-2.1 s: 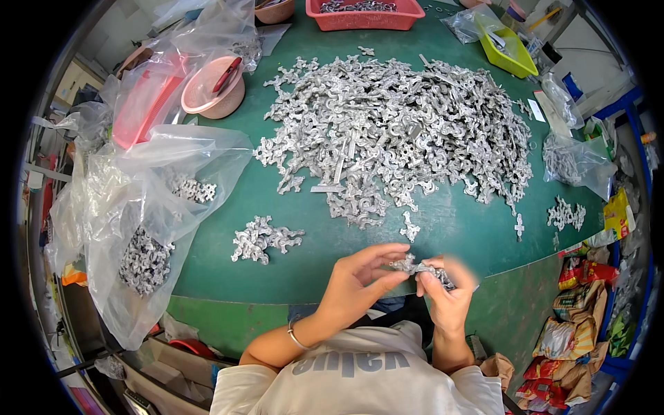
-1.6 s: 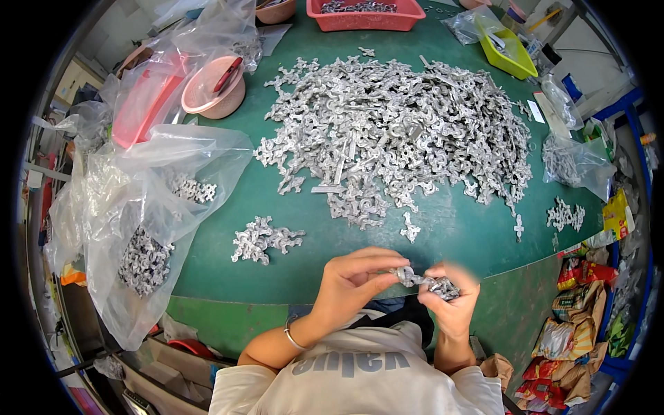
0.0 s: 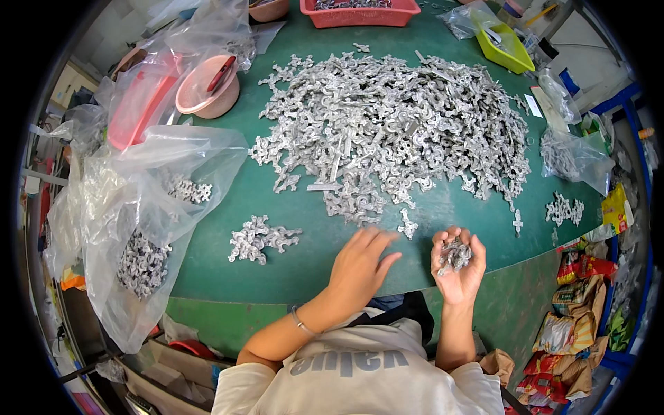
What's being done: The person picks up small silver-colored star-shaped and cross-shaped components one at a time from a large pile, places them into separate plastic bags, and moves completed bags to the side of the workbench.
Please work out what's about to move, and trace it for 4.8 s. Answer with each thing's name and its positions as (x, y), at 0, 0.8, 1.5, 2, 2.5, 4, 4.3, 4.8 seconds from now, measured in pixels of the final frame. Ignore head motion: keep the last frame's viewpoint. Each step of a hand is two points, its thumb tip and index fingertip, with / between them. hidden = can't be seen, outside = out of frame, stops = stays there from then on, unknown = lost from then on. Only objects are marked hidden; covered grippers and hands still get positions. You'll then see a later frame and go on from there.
handful of silver cross-shaped pieces: (454, 254) (457, 275) (464, 287) (444, 270) (467, 313) hidden hidden hidden
silver cross-shaped piece: (408, 225) (427, 258) (434, 269) (355, 247) hidden hidden hidden hidden
left hand: (397, 260)/(398, 242) (408, 250)/(413, 243) (411, 264)/(421, 257) (345, 244)/(351, 230) (276, 231)/(279, 221) (296, 251)/(299, 237) (281, 251)/(291, 236) (306, 219)/(307, 201)
right hand: (472, 233)/(466, 238) (443, 273)/(441, 250) (443, 284)/(448, 269) (432, 264)/(431, 252) (467, 308)/(460, 311) (512, 264)/(520, 259) (367, 239)/(353, 210) (373, 177)/(375, 171)

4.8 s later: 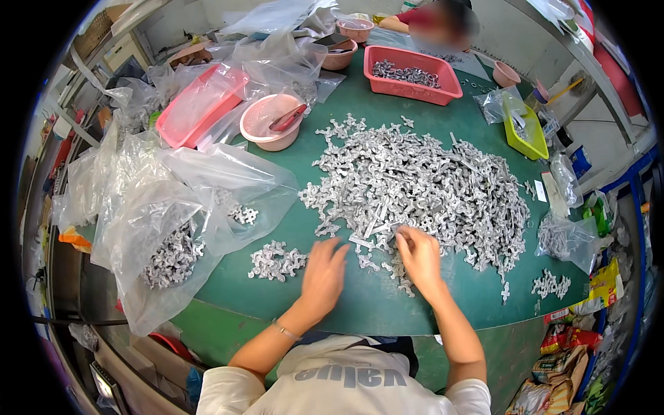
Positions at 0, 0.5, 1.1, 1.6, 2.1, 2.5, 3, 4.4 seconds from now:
bunch of silver metal strips: hidden (356, 252) (369, 270) (366, 275) (385, 270) (384, 263) (397, 257) (406, 228)
left hand: (338, 261)/(342, 247) (348, 256)/(348, 252) (366, 271)/(370, 264) (366, 274)/(372, 265) (389, 264)/(396, 262) (390, 257)/(396, 255) (406, 254)/(412, 252) (411, 226)/(416, 217)
right hand: (398, 240)/(400, 235) (396, 249)/(395, 254) (392, 240)/(395, 233) (403, 242)/(405, 241) (440, 216)/(443, 215) (412, 266)/(412, 261) (465, 171)/(465, 168) (443, 173)/(438, 168)

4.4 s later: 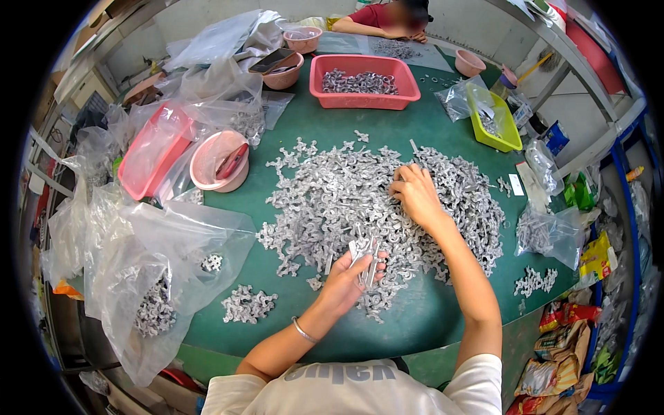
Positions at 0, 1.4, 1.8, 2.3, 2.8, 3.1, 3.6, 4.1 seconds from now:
bunch of silver metal strips: (365, 259) (374, 257) (377, 261) (382, 268) (382, 264) (383, 268) (398, 268) (397, 265)
left hand: (370, 258)/(375, 245) (382, 260)/(383, 248) (387, 267)/(386, 250) (394, 270)/(394, 255) (391, 264)/(388, 248) (393, 269)/(390, 250) (403, 264)/(405, 250) (405, 266)/(405, 247)
right hand: (402, 191)/(395, 187) (403, 270)/(403, 267) (444, 226)/(441, 217) (442, 230)/(438, 225) (487, 225)/(490, 218) (484, 224)/(489, 214) (423, 282)/(426, 272) (472, 179)/(474, 178)

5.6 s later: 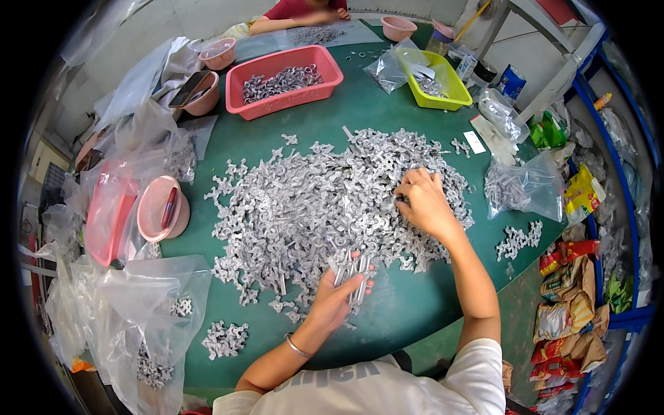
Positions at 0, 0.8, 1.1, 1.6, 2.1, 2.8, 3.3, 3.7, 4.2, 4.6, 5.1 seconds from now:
bunch of silver metal strips: (351, 275) (350, 275) (346, 276) (347, 277) (357, 280) (367, 285) (386, 287) (378, 285) (375, 293) (372, 306) (355, 305)
small silver ring: hidden (443, 190) (476, 190) (472, 166) (471, 173) stops
left hand: (360, 277)/(356, 256) (357, 277)/(353, 256) (355, 278)/(350, 256) (356, 280)/(349, 259) (367, 284)/(364, 262) (381, 295)/(373, 269) (387, 310)/(381, 271) (379, 310)/(368, 274) (365, 325)/(372, 303) (287, 285)/(277, 289) (324, 313)/(323, 308)
right hand: (401, 204)/(402, 197) (452, 187)/(443, 190) (480, 190)/(477, 190) (471, 169)/(473, 167) (447, 207)/(449, 204) (391, 285)/(391, 278) (387, 289)/(375, 272) (375, 293)/(370, 276) (385, 282)/(372, 278) (378, 285)/(369, 281) (346, 296)/(343, 288)

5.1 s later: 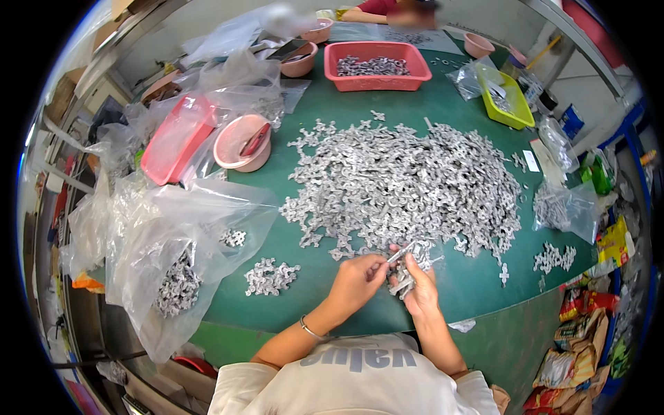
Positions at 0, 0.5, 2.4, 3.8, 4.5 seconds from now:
bunch of silver metal strips: (412, 268) (494, 272) hidden hidden hidden
left hand: (384, 266)/(384, 262) (398, 277)/(400, 272) (369, 298)/(373, 291) (385, 312)/(393, 301) (393, 316)/(400, 306)
right hand: (408, 256)/(405, 250) (499, 257)/(496, 246) (544, 216)/(545, 204) (407, 323)/(409, 313) (416, 330)/(421, 319)

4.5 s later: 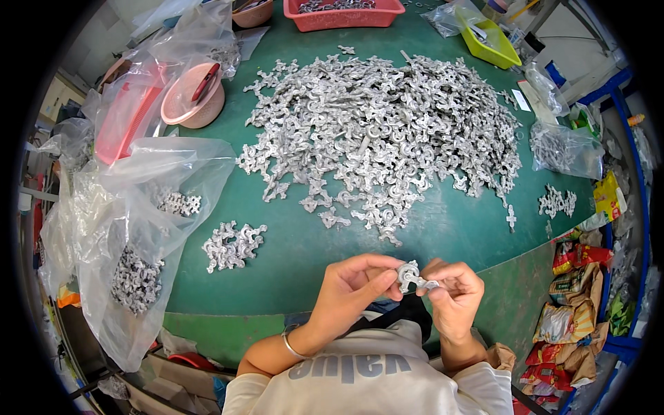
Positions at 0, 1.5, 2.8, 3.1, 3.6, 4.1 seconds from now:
silver cross-shaped piece: (413, 277) (451, 246) hidden hidden hidden hidden
silver cross-shaped piece: hidden hidden (439, 282) (441, 282) (439, 279) (454, 250)
left hand: (392, 277)/(400, 262) (388, 256)/(396, 242) (430, 271)/(439, 263) (432, 273)/(440, 264) (430, 272)/(436, 264) (418, 264)/(420, 237)
right hand: (426, 292)/(430, 277) (467, 255)/(468, 252) (452, 287)/(456, 279) (454, 286)/(458, 278) (451, 285)/(455, 277) (478, 256)/(477, 253)

